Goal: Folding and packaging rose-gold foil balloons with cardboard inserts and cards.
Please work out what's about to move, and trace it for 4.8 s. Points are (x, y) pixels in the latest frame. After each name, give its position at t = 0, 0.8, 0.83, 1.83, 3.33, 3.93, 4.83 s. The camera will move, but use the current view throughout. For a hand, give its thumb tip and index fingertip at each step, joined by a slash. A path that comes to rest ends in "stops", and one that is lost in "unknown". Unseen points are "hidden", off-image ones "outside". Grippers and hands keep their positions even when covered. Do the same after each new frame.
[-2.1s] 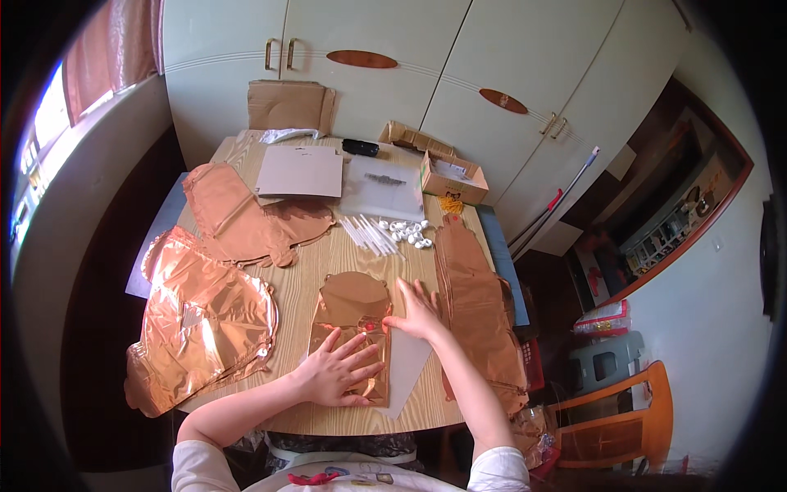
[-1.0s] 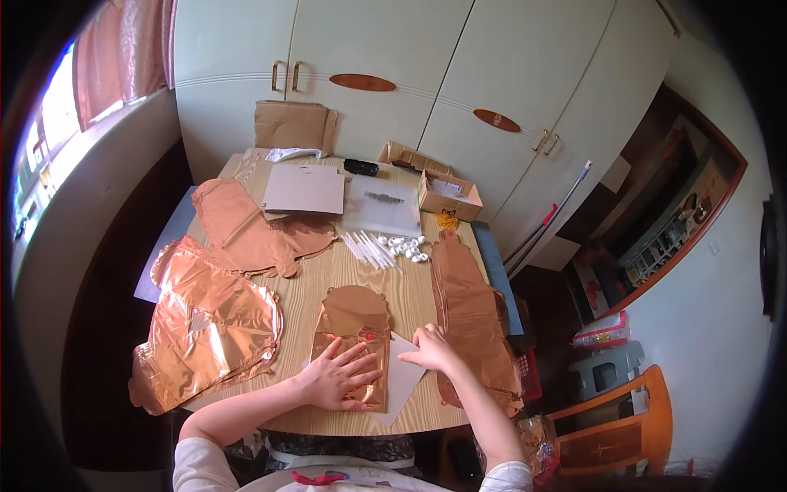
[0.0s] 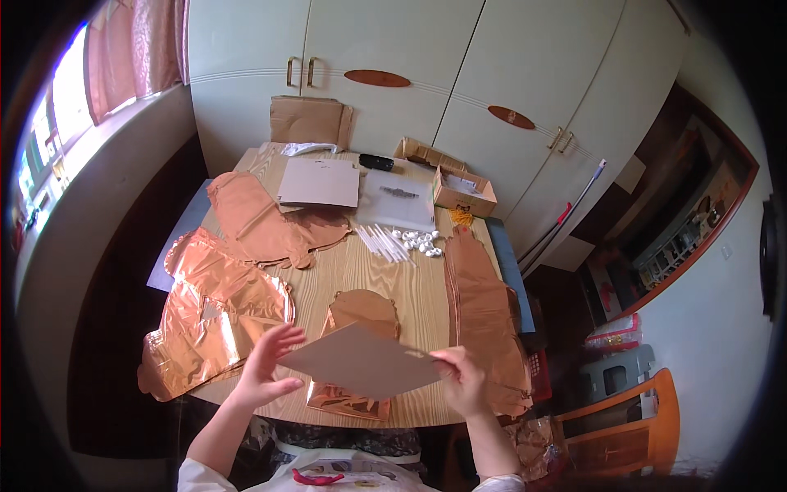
folded rose-gold foil balloon: (360, 322) (360, 322) (360, 322) (359, 327) (349, 350) (357, 319) (375, 321)
printed cardboard insert card with grey back: (363, 360) (347, 390) (346, 391) hidden (350, 392) (350, 392) (343, 399)
left hand: (303, 386)/(287, 322) (358, 416)/(369, 383) (358, 416)/(368, 383) unknown
right hand: (434, 362)/(431, 352) (379, 419)/(375, 409) (387, 397)/(383, 384) (365, 315)/(378, 294) (372, 390)/(358, 377) (366, 399)/(357, 387) (391, 443)/(383, 430)

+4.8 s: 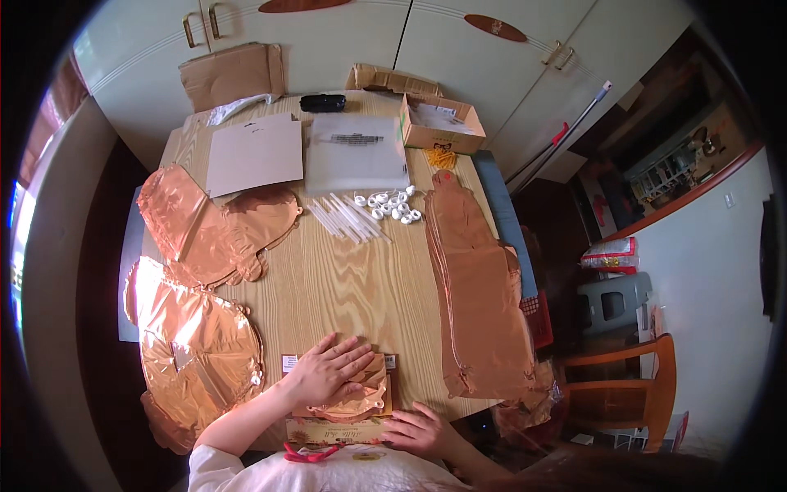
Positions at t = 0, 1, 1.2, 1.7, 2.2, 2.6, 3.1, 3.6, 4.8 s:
folded rose-gold foil balloon: (347, 386) (343, 391) (345, 395) (342, 395) (341, 391) (332, 392) (332, 393) (331, 395) (345, 390)
left hand: (361, 387)/(370, 352) (360, 403)/(370, 360) (357, 412)/(371, 372) (358, 418)/(370, 383) (342, 404)/(325, 362) (304, 391)/(303, 385) (307, 387)/(305, 394) (308, 397)/(299, 387) (356, 427)/(349, 372)
right hand: (394, 444)/(385, 434) (376, 375)/(375, 354) (377, 377)/(376, 354) (356, 392)/(354, 354) (358, 394)/(355, 355) (356, 393)/(356, 355) (356, 393)/(346, 360) (357, 397)/(340, 369) (365, 417)/(349, 389)

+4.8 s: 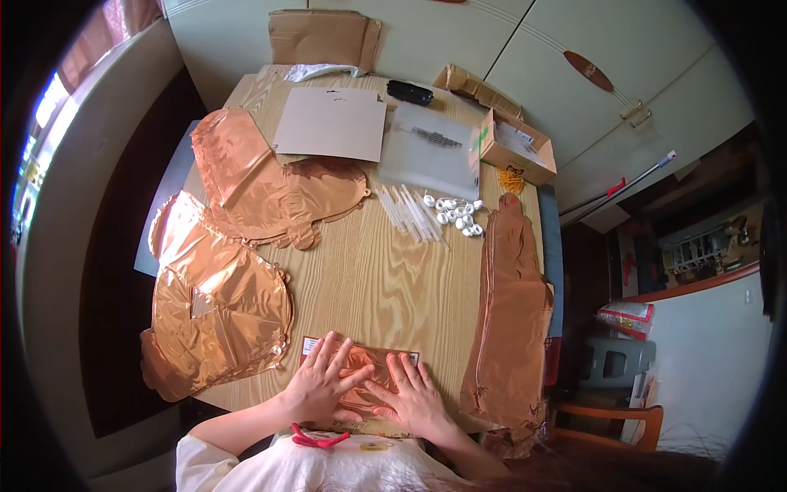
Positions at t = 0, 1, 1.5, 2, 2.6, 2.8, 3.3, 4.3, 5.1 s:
folded rose-gold foil balloon: (363, 381) (357, 380) (362, 374) (361, 373) (360, 375) (362, 379) (342, 403) (369, 365) (372, 371)
printed cardboard insert card with grey back: (359, 389) (355, 386) (354, 386) (356, 386) (433, 480) (511, 426) (441, 362) (379, 369) (379, 369)
left hand: (361, 419)/(372, 364) (381, 393)/(392, 347) (382, 402)/(399, 358) (380, 398)/(399, 358) (377, 406)/(397, 362) (369, 426)/(391, 377) (332, 428)/(345, 409) (345, 354)/(354, 350) (372, 378)/(368, 332)
right hand: (372, 411)/(365, 380) (373, 413)/(371, 372) (373, 434)/(372, 421) (348, 430)/(349, 425) (468, 489)/outside (543, 449)/(546, 450) (483, 355)/(487, 344) (382, 376)/(399, 335) unknown

